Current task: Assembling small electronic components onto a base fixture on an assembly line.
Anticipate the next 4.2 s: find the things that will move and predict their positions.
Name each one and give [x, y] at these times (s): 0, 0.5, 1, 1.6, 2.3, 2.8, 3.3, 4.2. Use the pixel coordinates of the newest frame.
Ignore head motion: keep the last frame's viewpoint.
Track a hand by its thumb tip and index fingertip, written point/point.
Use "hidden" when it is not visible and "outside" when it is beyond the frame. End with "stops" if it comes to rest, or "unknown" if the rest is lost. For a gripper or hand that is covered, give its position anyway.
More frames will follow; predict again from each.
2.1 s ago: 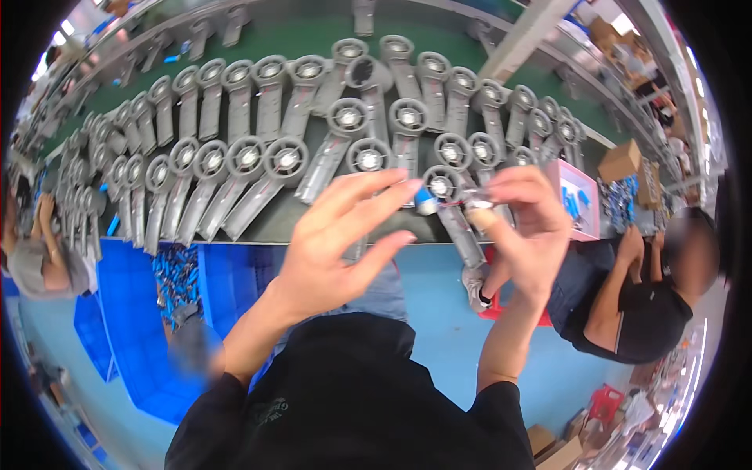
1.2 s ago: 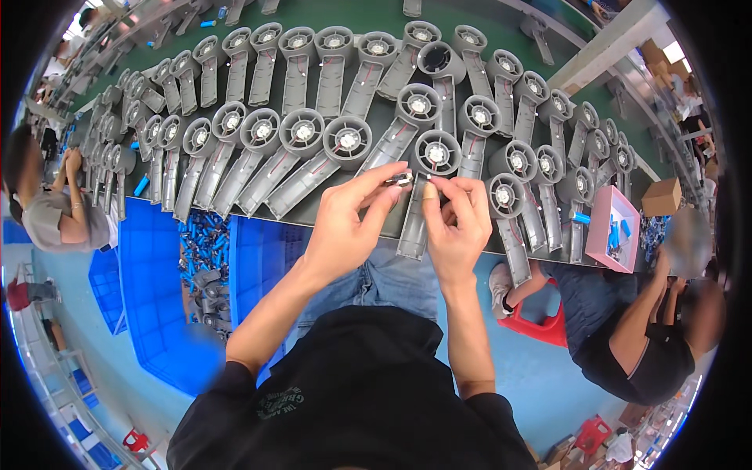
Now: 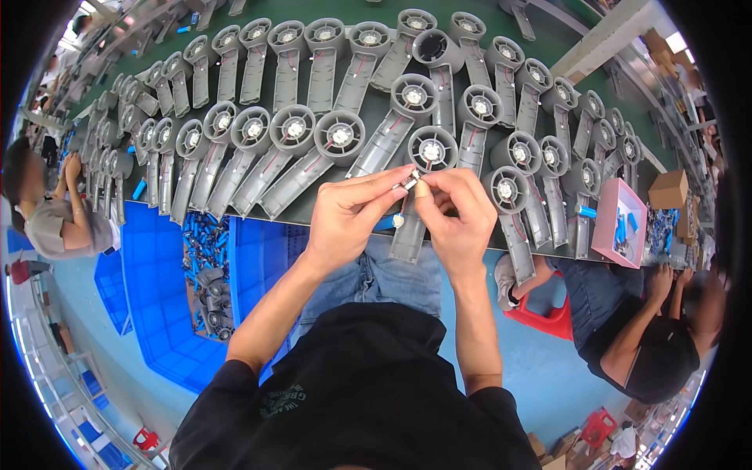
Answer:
gray fan housing: [423, 186] [421, 185] [420, 191] [403, 118] outside outside stops
blue battery with circuit board: [394, 211] [392, 212] [390, 217] [371, 150] [224, 6] stops
gray fan housing: hidden hidden hidden hidden hidden [130, 44] [129, 25] [433, 186]
left hand: [398, 195]/[409, 168] [394, 193]/[411, 171] [393, 194]/[409, 173] [374, 122]/[386, 94] [195, 0]/[191, 4] [141, 48]/[139, 47] [99, 105]/[102, 82] [417, 254]/[423, 224]
right hand: [420, 185]/[427, 178] [421, 184]/[428, 178] [420, 187]/[427, 179] [430, 209]/[445, 242] [286, 2]/[305, 9] outside [622, 199]/[619, 206] [584, 222]/[594, 205]

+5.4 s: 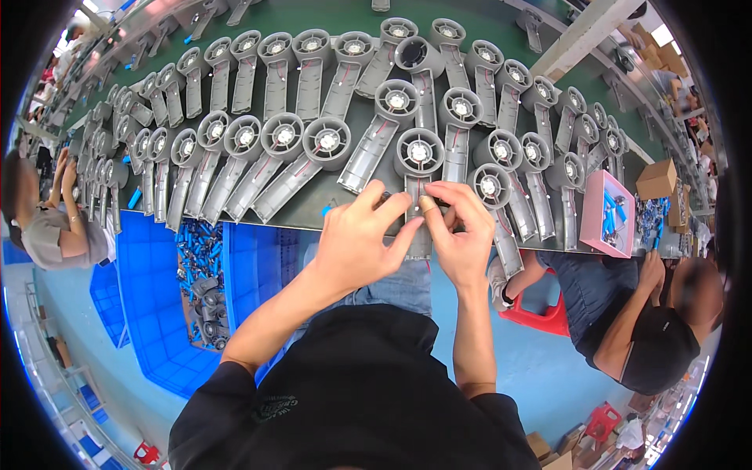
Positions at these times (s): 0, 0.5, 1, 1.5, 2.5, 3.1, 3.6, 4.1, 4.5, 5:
gray fan housing: [418, 184] [416, 186] [414, 188] [412, 192] outside outside [224, 4] stops
blue battery with circuit board: [329, 211] [384, 192] [397, 194] [394, 198] outside [200, 22] stops
gray fan housing: hidden hidden hidden hidden hidden hidden [129, 53] [184, 75] [369, 173] [401, 177]
left hand: [405, 212]/[406, 204] [391, 201]/[394, 175] [394, 207]/[399, 179] [386, 208]/[399, 181] outside [148, 36]/[144, 41] [131, 63]/[128, 64] unknown
right hand: [427, 203]/[429, 190] [415, 197]/[415, 183] [410, 194]/[412, 186] [407, 199]/[413, 191] [320, 26]/[339, 44] [274, 17]/[296, 18] [380, 13]/[388, 12] [622, 187]/[622, 194] [617, 212]/[621, 214] [609, 205]/[617, 204]

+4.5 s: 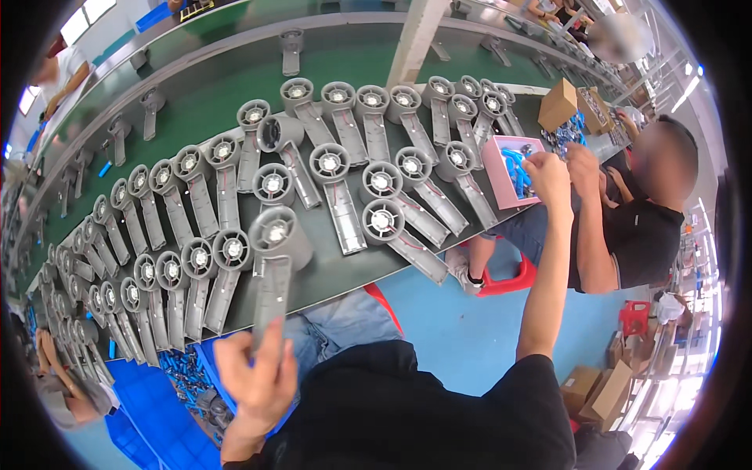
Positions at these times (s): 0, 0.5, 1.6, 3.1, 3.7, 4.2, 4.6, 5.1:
gray fan housing: [276, 261] [310, 244] [303, 260] [303, 260] [310, 256] [314, 254] [318, 254] [322, 251]
blue battery with circuit board: hidden [516, 156] [357, 259] hidden [308, 290] stops
left hand: [283, 345]/[271, 321] [330, 310]/[320, 288] [297, 287]/[275, 251] [301, 276]/[296, 267] [287, 279]/[281, 254] [292, 278]/[287, 253] stops
right hand: [528, 162]/[533, 161] [519, 158]/[527, 151] [365, 259]/[359, 239] [315, 262]/[309, 254] stops

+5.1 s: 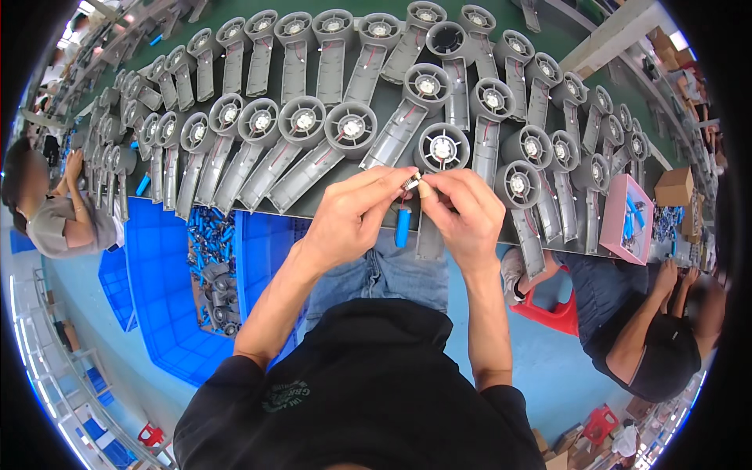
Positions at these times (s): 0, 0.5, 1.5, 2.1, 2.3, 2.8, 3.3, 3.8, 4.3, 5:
gray fan housing: [437, 182] [433, 192] outside [189, 8] stops
blue battery with circuit board: [403, 219] [400, 222] outside [172, 30] stops
gray fan housing: hidden hidden [187, 12] [187, 12] [187, 12] [182, 12] outside [537, 64] [457, 191] [434, 170]
gray fan housing: hidden hidden [132, 45] [132, 45] [132, 45] [122, 57] [77, 76] [166, 268] hidden hidden
left hand: [390, 192]/[413, 170] [391, 195]/[413, 174] outside [122, 66]/[120, 68] [124, 74]/[116, 69] [123, 74]/[121, 75] [78, 93]/[75, 94] [186, 280]/[185, 279] [204, 255]/[200, 265] [203, 205]/[202, 192]
right hand: [425, 185]/[433, 179] [422, 190]/[430, 183] outside [191, 8]/[215, 13] [175, 25]/[191, 33] [178, 13]/[184, 21] outside [585, 116]/[573, 104] [451, 261]/[453, 241] [629, 203]/[632, 200]

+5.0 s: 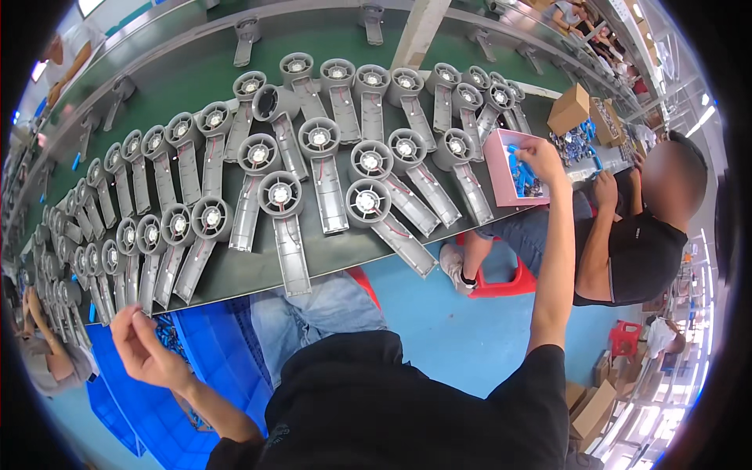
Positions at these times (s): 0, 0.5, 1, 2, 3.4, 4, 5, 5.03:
gray fan housing: [286, 223] [286, 223] [286, 223] [286, 223] [273, 237] [268, 242] [94, 105] [103, 98]
blue battery with circuit board: [517, 154] [535, 123] [326, 234] [273, 237] [284, 238] [286, 240] [108, 89] [113, 84]
left hand: [133, 316]/[129, 306] [277, 256]/[286, 244] [252, 255]/[238, 226] [280, 236]/[279, 226] [268, 260]/[267, 230] [264, 262]/[270, 232] [102, 104]/[108, 92] [105, 98]/[110, 86]
right hand: [522, 151]/[525, 146] [550, 127]/[531, 117] [350, 224]/[327, 223] [292, 231]/[291, 218] [288, 238]/[288, 231] [291, 238]/[289, 232] [135, 103]/[157, 106] [136, 99]/[156, 100]

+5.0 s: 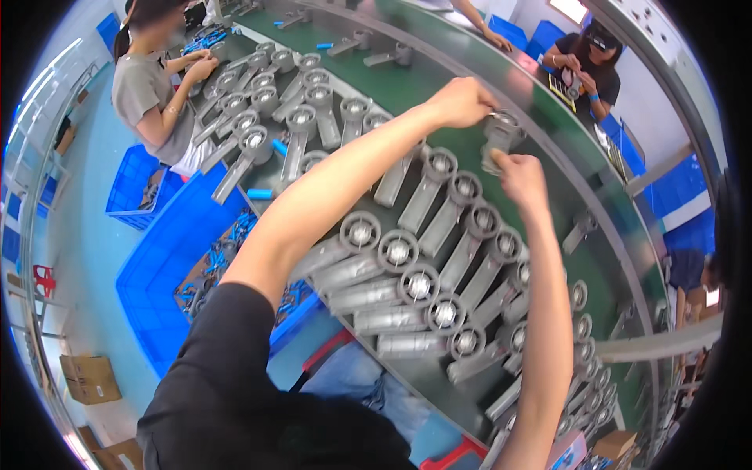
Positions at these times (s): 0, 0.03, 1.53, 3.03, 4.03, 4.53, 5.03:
gray fan housing: [499, 139] [495, 131] [448, 118] [448, 118] hidden hidden hidden
blue battery with circuit board: [488, 114] [487, 110] [416, 106] [416, 106] hidden hidden hidden
gray fan housing: [390, 55] [390, 55] [458, 383] [473, 387] stops
blue battery with circuit board: hidden hidden hidden [518, 429] [466, 381] [454, 380] [448, 399]
left hand: [479, 123]/[488, 118] [477, 112]/[486, 109] [395, 425]/[432, 420] [494, 414]/[505, 410] [458, 386]/[482, 388] [461, 387]/[467, 383] [450, 390]/[469, 379]
right hand: [492, 161]/[499, 189] [486, 149]/[494, 174] [582, 259]/[603, 262] [528, 442]/[528, 429] [472, 394]/[488, 393] [470, 390]/[478, 389] [471, 390]/[479, 388]

